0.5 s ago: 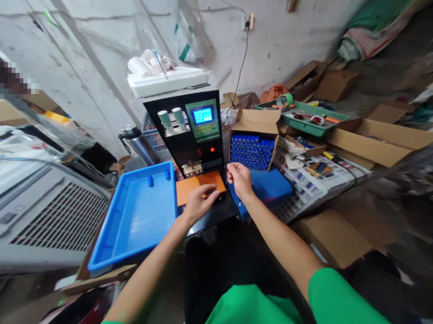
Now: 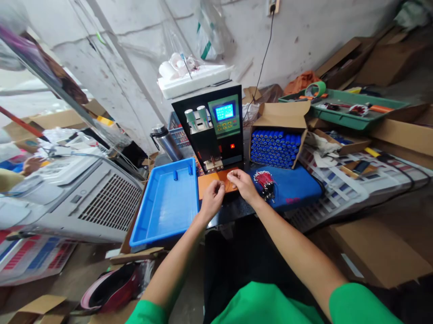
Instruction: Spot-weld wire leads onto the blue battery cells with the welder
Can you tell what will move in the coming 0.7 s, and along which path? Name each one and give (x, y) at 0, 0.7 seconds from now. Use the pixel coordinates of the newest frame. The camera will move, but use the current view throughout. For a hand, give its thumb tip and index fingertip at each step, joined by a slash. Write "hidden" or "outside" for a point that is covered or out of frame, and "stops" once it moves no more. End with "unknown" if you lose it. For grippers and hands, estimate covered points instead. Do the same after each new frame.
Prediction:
thin wire lead: (227, 177) (221, 184)
left hand: (224, 185)/(224, 189) (180, 171)/(175, 174)
right hand: (227, 175)/(229, 177) (221, 181)/(223, 185)

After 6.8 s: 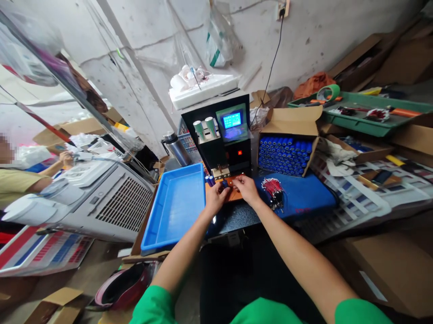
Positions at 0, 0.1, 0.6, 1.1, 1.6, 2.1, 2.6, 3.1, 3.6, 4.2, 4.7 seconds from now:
left hand: (228, 187)/(228, 188) (229, 188)/(228, 187) (228, 187)/(227, 187) (228, 187)/(227, 188) (229, 187)/(228, 186) (229, 187)/(227, 187) (224, 195)/(224, 194) (227, 192)/(227, 194) (226, 196)/(227, 191) (228, 187)/(228, 187) (229, 185)/(229, 184)
right hand: (231, 178)/(234, 182) (231, 177)/(233, 180) (227, 177)/(227, 180) (226, 177)/(226, 180) (227, 178)/(227, 180) (231, 183)/(233, 187) (232, 182)/(236, 189) (229, 191)/(230, 191) (233, 185)/(234, 188) (235, 180)/(236, 184) (235, 178)/(236, 183)

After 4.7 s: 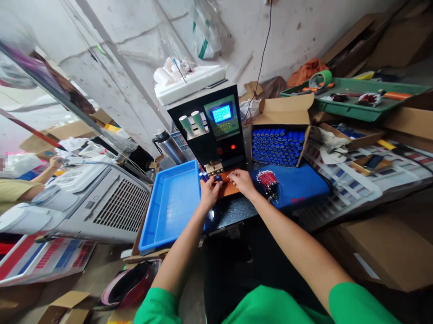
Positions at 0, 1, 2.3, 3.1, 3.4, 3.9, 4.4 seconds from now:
blue battery cell: (217, 178) (217, 180) (217, 179) (249, 155) (284, 130) hidden hidden

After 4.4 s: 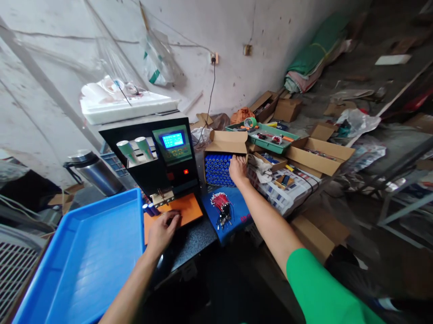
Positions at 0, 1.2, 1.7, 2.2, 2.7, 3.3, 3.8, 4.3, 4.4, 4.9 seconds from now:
blue battery cell: (154, 210) (154, 210) (154, 210) (154, 210) (154, 210) (150, 215) (170, 218) stops
thin wire lead: hidden hidden (217, 192) (192, 212) (178, 225) (183, 217) (185, 215) (178, 209) stops
left hand: (179, 214)/(179, 214) (180, 215)/(181, 214) (187, 218)/(186, 212) (188, 226)/(188, 222) (179, 226)/(178, 231) (154, 218)/(155, 212) (180, 216)/(178, 215) stops
right hand: (232, 159)/(232, 156) (233, 187)/(234, 193) (218, 182)/(221, 187) (194, 202)/(197, 208) (179, 224)/(182, 225) (184, 213)/(187, 215) (187, 211)/(188, 215) (179, 206)/(181, 208) (177, 207)/(179, 209) (175, 207)/(176, 210)

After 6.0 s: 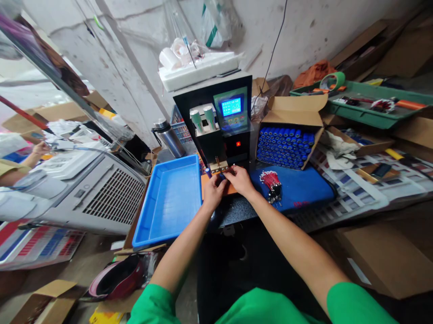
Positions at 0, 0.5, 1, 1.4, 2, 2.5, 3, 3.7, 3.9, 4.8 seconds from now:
thin wire lead: (225, 173) (228, 176) (231, 176) (228, 182) (229, 182) (234, 176) (230, 175) (226, 172) stops
left hand: (226, 179)/(226, 175) (227, 179)/(226, 179) (219, 187)/(219, 185) (222, 187)/(222, 190) (223, 189)/(223, 187) (226, 187)/(228, 178) (226, 179)/(225, 179) stops
right hand: (224, 171)/(224, 172) (228, 175)/(234, 181) (230, 173)/(235, 180) (228, 180)/(231, 182) (230, 179)/(232, 181) (235, 171)/(236, 176) (233, 171)/(234, 176) (223, 170)/(224, 174) stops

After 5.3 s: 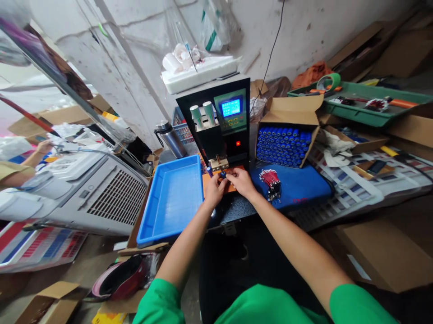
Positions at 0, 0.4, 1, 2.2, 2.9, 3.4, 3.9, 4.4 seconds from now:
blue battery cell: (223, 176) (230, 180) (301, 139) (299, 130) (302, 130) (307, 133) (306, 130) hidden
right hand: (226, 174)/(228, 176) (226, 178)/(228, 183) (296, 142)/(298, 133) (297, 133)/(300, 129) (304, 135)/(304, 136) (309, 140)/(309, 140) (310, 134)/(311, 133) (299, 132)/(299, 132)

